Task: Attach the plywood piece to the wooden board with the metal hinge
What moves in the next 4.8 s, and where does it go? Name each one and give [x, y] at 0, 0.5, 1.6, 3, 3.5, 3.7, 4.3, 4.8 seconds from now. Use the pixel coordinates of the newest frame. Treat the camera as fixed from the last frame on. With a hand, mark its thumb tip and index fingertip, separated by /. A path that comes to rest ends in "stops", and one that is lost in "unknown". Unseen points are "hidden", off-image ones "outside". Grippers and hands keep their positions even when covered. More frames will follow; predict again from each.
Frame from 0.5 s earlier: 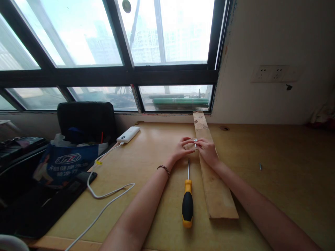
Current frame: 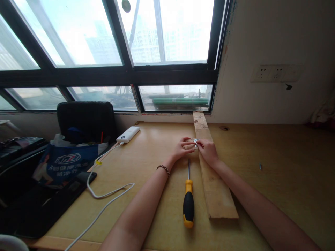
small metal screw: [261, 167] [261, 167] hidden [201, 139] [199, 141] [199, 141] hidden hidden

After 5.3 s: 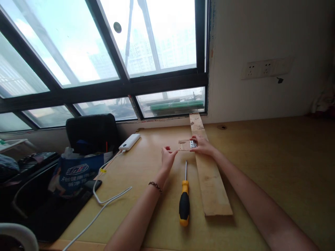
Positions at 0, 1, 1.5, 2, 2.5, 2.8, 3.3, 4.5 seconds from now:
yellow and black screwdriver: [185, 199] [175, 135] [165, 130] [164, 124] [167, 124] [163, 124] [171, 123] [179, 124]
left hand: [179, 149]/[172, 146] [166, 123]/[170, 123] [165, 127]/[167, 125] [163, 125]/[162, 118] [167, 120]/[170, 125] [163, 117]/[168, 121] [180, 120]/[177, 123] [190, 125]/[186, 126]

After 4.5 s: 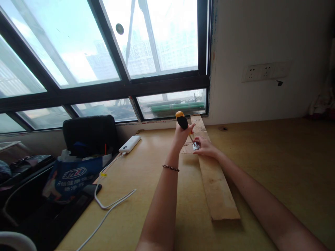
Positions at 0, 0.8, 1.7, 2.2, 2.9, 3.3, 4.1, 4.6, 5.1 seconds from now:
yellow and black screwdriver: [184, 125] [186, 123] [189, 126] [192, 124] [194, 124] [189, 122] [182, 122] [176, 135] [179, 139]
left hand: [195, 126]/[190, 128] [195, 126]/[187, 122] [199, 127]/[193, 124] [203, 131]/[193, 129] [202, 131]/[197, 129] [198, 127]/[191, 126] [190, 126]/[188, 124] [182, 140]/[179, 141] [184, 147]/[181, 145]
right hand: [194, 154]/[193, 141] [193, 154]/[193, 141] [193, 154]/[193, 141] [193, 153]/[193, 140] [193, 154]/[192, 141] [193, 154]/[193, 141] [193, 155]/[192, 139] [192, 152]/[193, 140] [194, 145]/[192, 144]

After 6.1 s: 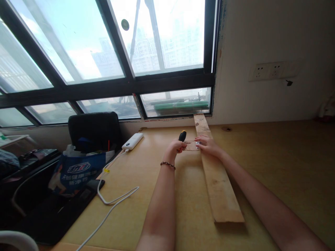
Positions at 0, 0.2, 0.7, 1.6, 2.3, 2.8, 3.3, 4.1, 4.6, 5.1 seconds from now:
yellow and black screwdriver: [182, 138] [182, 138] [182, 138] [182, 139] [180, 137] [185, 125] [188, 125] [191, 125] [192, 122] [191, 124]
left hand: [187, 146]/[184, 145] [187, 146]/[184, 145] [188, 146]/[184, 146] [188, 146]/[184, 145] [186, 144]/[183, 143] [196, 121]/[190, 126] [199, 122]/[194, 127] [202, 125]/[197, 129] [201, 129]/[195, 125] [203, 126]/[196, 129]
right hand: [197, 145]/[195, 141] [197, 147]/[195, 140] [197, 154]/[194, 139] [200, 151]/[193, 139] [196, 153]/[195, 138] stops

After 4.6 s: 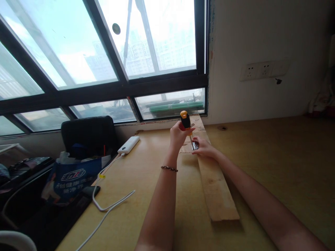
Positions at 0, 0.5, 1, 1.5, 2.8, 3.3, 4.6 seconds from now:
yellow and black screwdriver: [186, 123] [185, 125] [186, 125] [184, 124] [182, 124] [181, 124] [177, 127]
left hand: [195, 129]/[189, 126] [196, 126]/[190, 130] [195, 130]/[190, 128] [194, 126]/[189, 126] [193, 125]/[187, 126] [192, 128]/[183, 127] [185, 129]/[180, 123]

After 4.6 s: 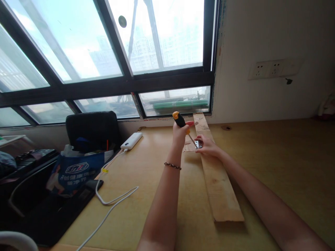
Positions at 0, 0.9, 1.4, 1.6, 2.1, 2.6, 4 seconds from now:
yellow and black screwdriver: [182, 124] [169, 124] [176, 123] [178, 122] [189, 123] [191, 123] [195, 120]
left hand: [190, 126]/[185, 121] [175, 124]/[171, 121] [183, 125]/[181, 122] [185, 125]/[183, 122] [196, 128]/[196, 125] [198, 128]/[199, 125] [203, 127]/[195, 118]
right hand: [196, 152]/[196, 138] [196, 152]/[195, 139] [204, 149]/[206, 135] [203, 148]/[204, 135] [203, 147]/[203, 137] stops

